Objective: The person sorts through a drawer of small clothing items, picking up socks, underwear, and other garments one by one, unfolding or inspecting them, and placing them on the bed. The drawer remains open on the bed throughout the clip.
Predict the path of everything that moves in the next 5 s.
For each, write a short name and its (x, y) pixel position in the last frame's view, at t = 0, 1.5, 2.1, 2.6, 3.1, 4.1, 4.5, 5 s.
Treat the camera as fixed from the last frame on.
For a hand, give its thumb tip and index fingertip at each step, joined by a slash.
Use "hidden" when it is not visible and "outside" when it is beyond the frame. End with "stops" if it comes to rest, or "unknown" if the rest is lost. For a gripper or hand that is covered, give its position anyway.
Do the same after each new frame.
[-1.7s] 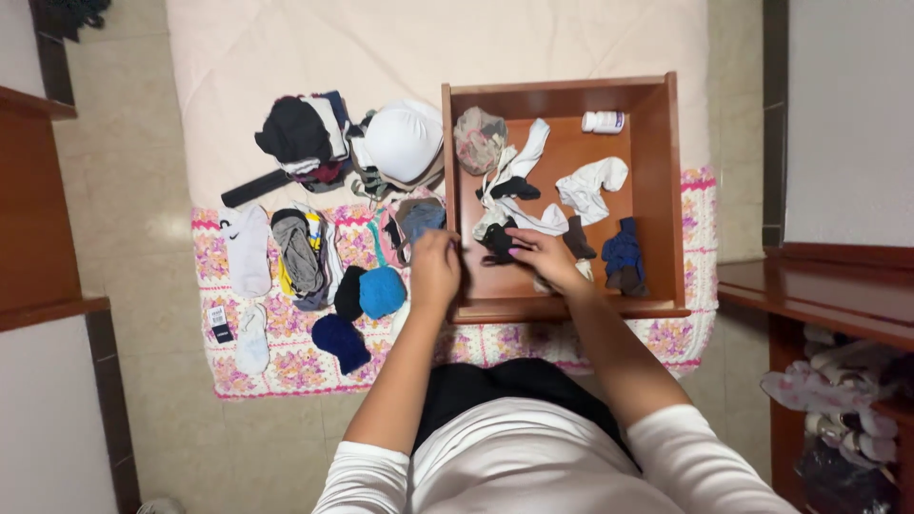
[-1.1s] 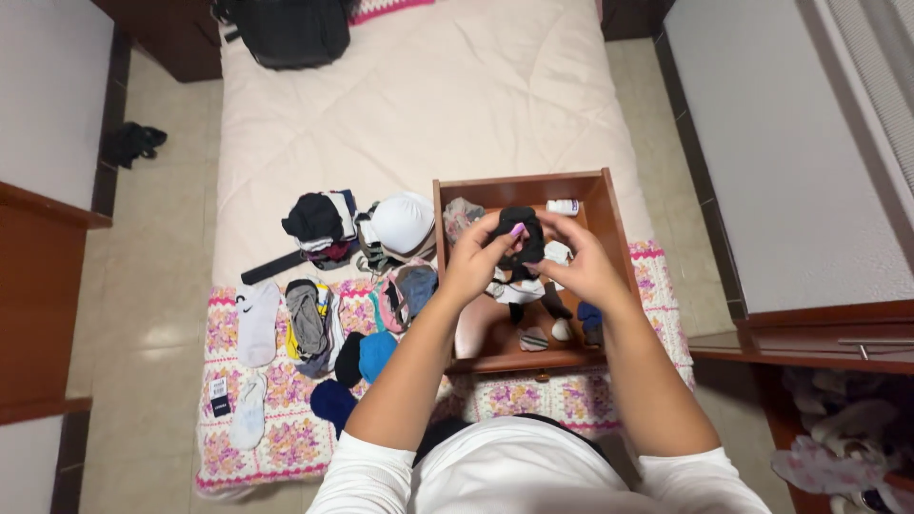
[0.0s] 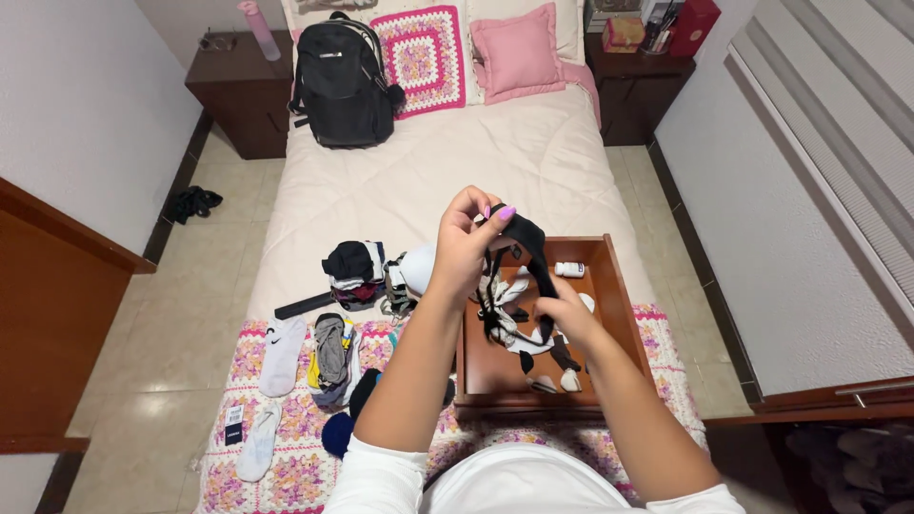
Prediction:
black underwear: (526, 250) (569, 297) (518, 289) (508, 279) (513, 299) (501, 275) (520, 291) (461, 313)
left hand: (511, 204)/(487, 214) (576, 340)/(582, 316) (527, 295)/(530, 277) (527, 270)/(520, 254) (528, 286)/(531, 279) (494, 279)/(501, 259) (529, 337)/(525, 268) (465, 319)/(460, 318)
right hand: (527, 306)/(518, 288) (580, 217)/(582, 214) (541, 283)/(544, 288) (574, 291)/(544, 309) (526, 291)/(516, 260) (533, 314)/(519, 313) (531, 286)/(520, 290) (468, 318)/(477, 301)

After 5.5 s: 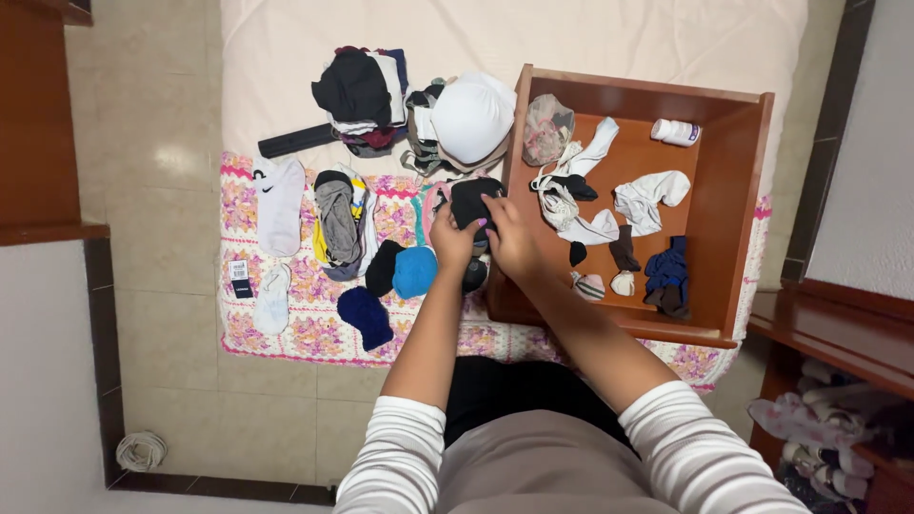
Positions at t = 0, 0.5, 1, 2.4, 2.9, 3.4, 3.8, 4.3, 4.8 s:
black underwear: (474, 203) (477, 209) (477, 217) outside stops
white lace thong: (554, 196) (554, 196) (559, 190) (715, 270) (707, 204) (649, 185) (670, 154) (695, 161) (668, 200)
left hand: (485, 219)/(462, 201) (480, 235)/(456, 203) (492, 238)/(444, 190) (766, 421)/(746, 390) (722, 305)/(714, 249) (517, 213)/(532, 153) (531, 247)/(525, 154) (590, 314)/(609, 270) (692, 386)/(690, 361)
right hand: (487, 227)/(480, 194) (493, 204)/(497, 201) (565, 218)/(560, 207) (852, 365)/(831, 363) (883, 350)/(887, 293) outside outside outside outside

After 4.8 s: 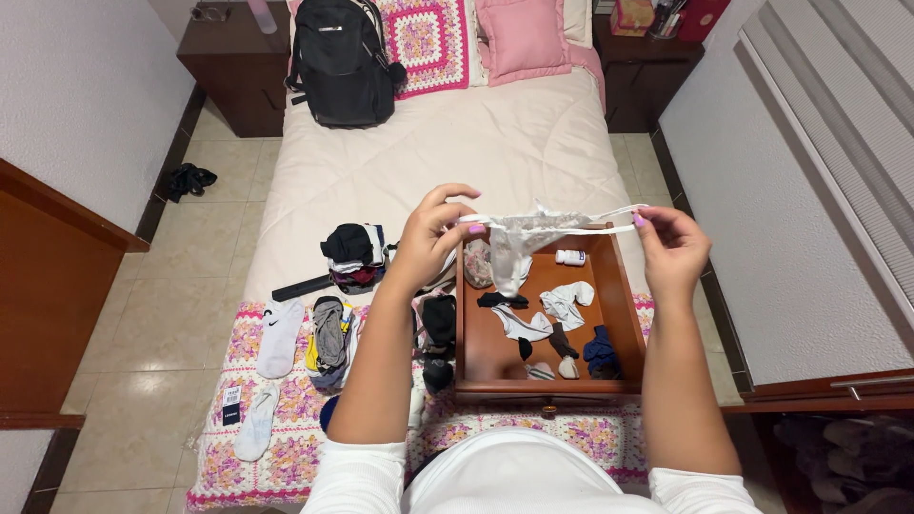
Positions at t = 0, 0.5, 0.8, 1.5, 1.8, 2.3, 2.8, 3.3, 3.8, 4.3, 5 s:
white lace thong: (520, 238) (493, 248) (496, 247) (513, 247) (525, 244) (548, 248) (518, 242) (502, 237) (519, 255) (503, 263) (494, 264)
left hand: (481, 223)/(484, 222) (506, 208)/(511, 203) (507, 209)/(513, 205) (481, 243)/(457, 225) (533, 299)/(493, 231) (520, 282)/(516, 274) (511, 269)/(514, 245) (504, 271)/(488, 234) (508, 255)/(506, 233) (461, 235)/(466, 243) (482, 255)/(480, 252)
right hand: (633, 217)/(640, 210) (576, 252)/(570, 246) (520, 263)/(524, 239) (522, 232)/(515, 223) (536, 216)/(530, 207) (560, 217)/(560, 191) (520, 257)/(504, 250) (509, 290)/(490, 266) (529, 254)/(511, 241) (515, 262)/(511, 258) (502, 261)/(500, 261)

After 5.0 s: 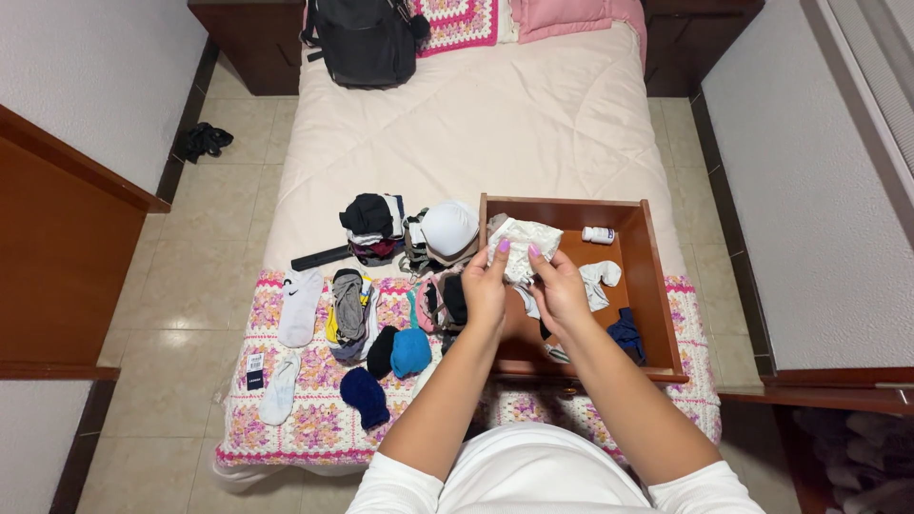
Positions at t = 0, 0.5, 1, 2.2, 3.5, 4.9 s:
white lace thong: (523, 247) (496, 254) (462, 278) (452, 269) (445, 294) (445, 294)
black ankle sock: (525, 273) (525, 273) (525, 273) (516, 266) (562, 240) (584, 264)
left hand: (511, 237)/(509, 232) (486, 256)/(478, 255) (455, 293)/(444, 290) (464, 292)/(471, 268) (533, 208)/(541, 202) (544, 291)/(546, 279)
right hand: (532, 245)/(529, 243) (499, 248)/(499, 243) (475, 268)/(470, 257) (533, 277)/(526, 273) (596, 248)/(589, 261) (610, 255)/(607, 247)

